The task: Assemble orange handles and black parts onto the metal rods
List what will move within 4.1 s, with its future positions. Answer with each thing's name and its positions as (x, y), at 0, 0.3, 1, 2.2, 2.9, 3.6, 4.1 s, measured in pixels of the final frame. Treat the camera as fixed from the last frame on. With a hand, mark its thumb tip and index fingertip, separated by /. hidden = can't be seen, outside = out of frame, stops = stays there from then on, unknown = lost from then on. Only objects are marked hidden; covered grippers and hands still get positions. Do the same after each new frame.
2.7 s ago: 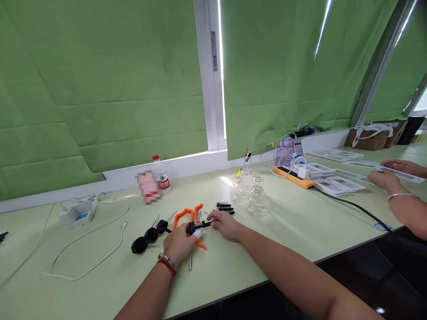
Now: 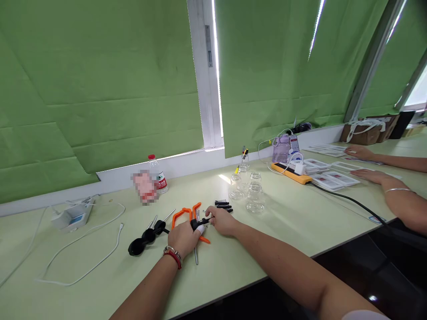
short black nozzle tube: (206, 220) (207, 221) (223, 213) (221, 218) hidden hidden hidden
right hand: (212, 222)/(206, 218) (213, 221)/(208, 220) (228, 210)/(227, 212) (223, 217)/(224, 215) (217, 220)/(216, 220) (217, 225)/(212, 224) (210, 219)/(209, 222)

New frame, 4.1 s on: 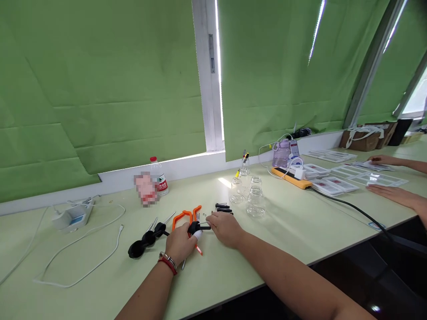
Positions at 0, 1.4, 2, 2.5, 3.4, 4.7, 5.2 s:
black sprayer cap with thin tube: (194, 228) (205, 241) (206, 247) (201, 236) (217, 207) (198, 231) (123, 227)
orange plastic handle: (198, 249) (208, 234) (201, 242) (193, 232) (182, 219) (186, 223) (186, 223)
left hand: (198, 231)/(193, 234) (199, 247)/(210, 237) (200, 254)/(208, 246) (197, 242)/(202, 230) (182, 222)/(182, 217) (199, 238)/(202, 212) (131, 221)/(129, 217)
right hand: (210, 222)/(209, 225) (208, 227)/(211, 232) (207, 225)/(206, 227) (201, 232)/(200, 228) (217, 209)/(215, 203) (202, 238)/(194, 223) (205, 238)/(195, 217)

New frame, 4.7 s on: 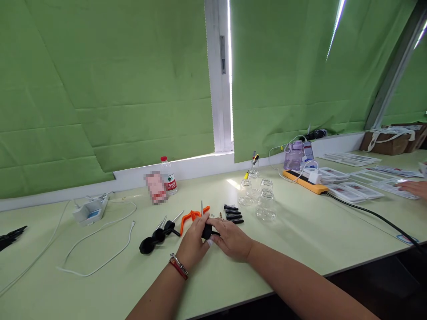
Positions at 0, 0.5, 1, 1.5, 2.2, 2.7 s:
black sprayer cap with thin tube: (207, 231) (136, 222) (145, 233) stops
left hand: (208, 238)/(211, 213) (143, 217)/(141, 214) (152, 231)/(156, 228) (148, 221)/(150, 223) (159, 234)/(150, 218) (156, 267)/(145, 251)
right hand: (211, 238)/(203, 223) (214, 239)/(204, 218) (214, 241)/(205, 221) (214, 243)/(203, 223) (240, 232)/(241, 213) (246, 244)/(246, 225)

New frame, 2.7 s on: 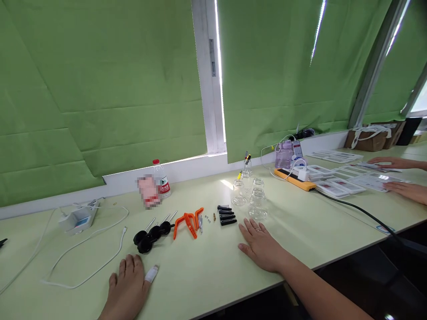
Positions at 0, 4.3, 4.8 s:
right hand: (239, 244)/(239, 225) outside outside

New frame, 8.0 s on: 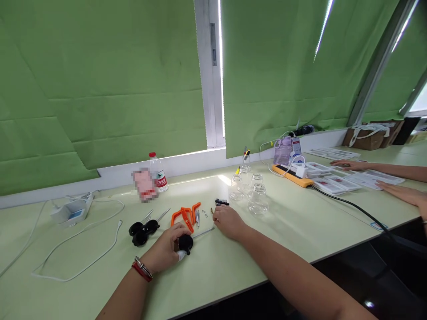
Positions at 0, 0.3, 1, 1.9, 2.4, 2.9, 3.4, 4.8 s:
left hand: (182, 251)/(194, 241) (180, 253)/(198, 238) (184, 247)/(201, 233) (195, 249)/(200, 245) (196, 240)/(198, 244) (195, 242)/(197, 241) stops
right hand: (216, 220)/(215, 224) (226, 214)/(227, 214) (219, 226)/(218, 225) (218, 226)/(218, 223) (218, 226)/(218, 223) (218, 226)/(217, 225) (217, 224)/(219, 228) (216, 223)/(220, 230)

